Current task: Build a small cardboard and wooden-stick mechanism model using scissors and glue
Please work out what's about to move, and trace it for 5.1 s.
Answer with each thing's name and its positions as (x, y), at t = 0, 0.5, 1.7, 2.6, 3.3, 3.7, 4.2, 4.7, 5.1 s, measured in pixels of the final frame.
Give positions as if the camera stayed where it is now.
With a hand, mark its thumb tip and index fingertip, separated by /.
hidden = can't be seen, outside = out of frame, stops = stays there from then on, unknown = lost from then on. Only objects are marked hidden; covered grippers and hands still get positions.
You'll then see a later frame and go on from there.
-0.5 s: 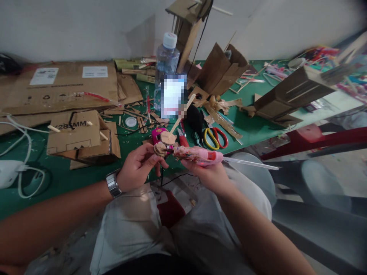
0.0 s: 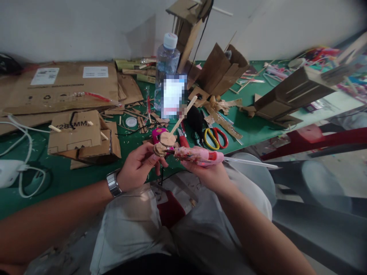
left hand: (161, 154)/(159, 158) (160, 154)/(160, 158) (159, 152)/(160, 159) (158, 152)/(162, 158) (157, 151)/(161, 159) (157, 152)/(159, 161) (153, 151)/(155, 164) stops
right hand: (179, 160)/(178, 156) (180, 161)/(179, 158) (181, 161)/(183, 161) (179, 162)/(180, 161) (180, 162)/(177, 157) (179, 162)/(176, 157) (180, 161)/(175, 155) (179, 161)/(175, 153) (178, 161)/(174, 152)

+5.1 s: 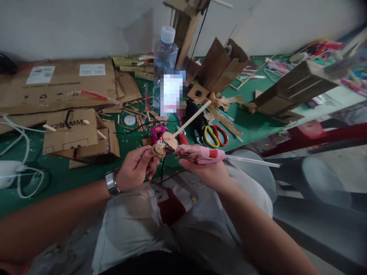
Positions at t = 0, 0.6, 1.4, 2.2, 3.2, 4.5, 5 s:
pink hot glue gun: (201, 154) (201, 154) (203, 156) (200, 156) (201, 150) (232, 127) (245, 114)
wooden stick with cardboard discs: (166, 144) (166, 144) (161, 143) (156, 140) (153, 137) (145, 127) (149, 133)
left hand: (152, 149)/(155, 163) (152, 150)/(156, 165) (152, 152)/(152, 167) (152, 151)/(153, 165) (152, 146)/(154, 155) (149, 141)/(150, 147) (150, 144)/(153, 152)
right hand: (178, 159)/(173, 150) (177, 159)/(173, 149) (178, 161)/(173, 153) (177, 163)/(172, 153) (182, 158)/(178, 146) (225, 130)/(226, 127) (236, 111)/(234, 113)

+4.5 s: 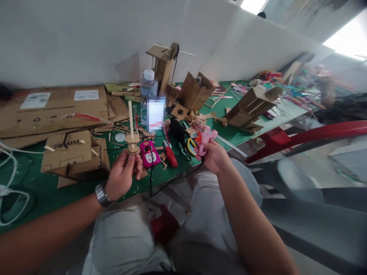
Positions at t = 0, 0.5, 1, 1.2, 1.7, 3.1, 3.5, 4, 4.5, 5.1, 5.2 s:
pink hot glue gun: (205, 138) (218, 127) (216, 133) (217, 133) (213, 134) (209, 136) stops
wooden stick with cardboard discs: (133, 142) (137, 147) (136, 149) (136, 149) (137, 150) (153, 159) (149, 163) (149, 160) stops
left hand: (137, 154)/(138, 159) (138, 156)/(141, 163) (137, 158)/(141, 166) (136, 159)/(141, 166) (136, 160)/(140, 170) (149, 166)/(149, 178) (148, 165)/(147, 180) (147, 163)/(148, 176) (147, 161)/(147, 174) (145, 164)/(142, 173) (145, 164)/(141, 173)
right hand: (199, 141)/(201, 139) (210, 125)/(210, 127) (207, 134)/(209, 135) (211, 136)/(211, 140) (210, 138)/(213, 139) (155, 160)/(159, 159) (152, 166)/(153, 165) (152, 165)/(151, 160) (153, 164)/(149, 157) (154, 165)/(147, 155) (154, 165)/(147, 154)

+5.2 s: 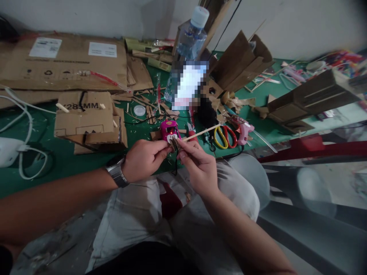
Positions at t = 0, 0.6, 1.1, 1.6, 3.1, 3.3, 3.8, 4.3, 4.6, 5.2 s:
wooden stick with cardboard discs: (175, 144) (176, 146) (180, 150) (181, 152) (184, 157) (184, 157) (183, 155) (184, 157) stops
left hand: (170, 149)/(163, 157) (167, 149)/(165, 155) (177, 153)/(173, 162) (179, 154)/(174, 166) (179, 159)/(172, 170) (178, 157)/(171, 170) (177, 156)/(170, 168) (178, 159)/(171, 170) (180, 159)/(173, 170) (179, 160)/(175, 171)
right hand: (181, 152)/(176, 138) (181, 157)/(176, 141) (186, 159)/(180, 146) (184, 159)/(179, 149) (209, 150)/(200, 151) (215, 146)/(205, 147) (218, 150)/(210, 140) (211, 150)/(201, 152) (216, 146)/(202, 151) (215, 149)/(201, 154)

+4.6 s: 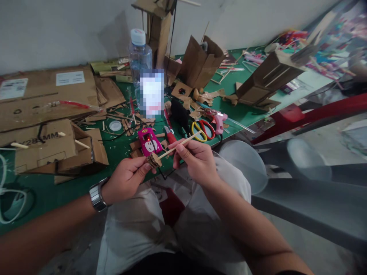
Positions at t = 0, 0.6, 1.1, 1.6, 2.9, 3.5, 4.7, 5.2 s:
wooden stick with cardboard discs: (156, 160) (156, 161) (157, 164) (144, 151) (141, 149) (141, 149) (138, 146) (139, 149)
red utility knife: (171, 137) (171, 137) (171, 137) (171, 137) (171, 149) (171, 149) (189, 127) (177, 138)
left hand: (152, 163)/(153, 174) (152, 164)/(154, 175) (155, 168)/(156, 177) (141, 156)/(146, 168) (140, 153)/(146, 160) (140, 154)/(146, 161) (137, 150)/(144, 161) (138, 152)/(145, 165)
right hand: (176, 144)/(169, 150) (174, 147)/(169, 153) (180, 143)/(170, 153) (194, 127)/(188, 122) (165, 159)/(166, 138) (167, 157)/(167, 138) (184, 134)/(187, 121) (177, 144)/(177, 134)

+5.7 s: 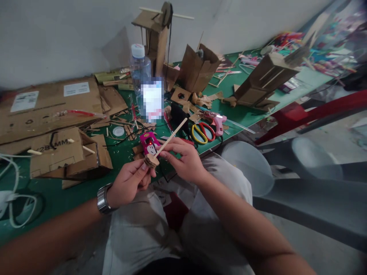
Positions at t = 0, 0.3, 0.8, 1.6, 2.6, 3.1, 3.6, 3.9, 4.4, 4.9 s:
right hand: (160, 152)/(157, 150) (181, 134)/(176, 136) (212, 121)/(207, 126) (171, 147)/(172, 149) (171, 146)/(172, 150) (174, 145)/(173, 150) (173, 146)/(171, 148) (174, 148)/(171, 148) (173, 148)/(172, 151) (177, 149)/(173, 151)

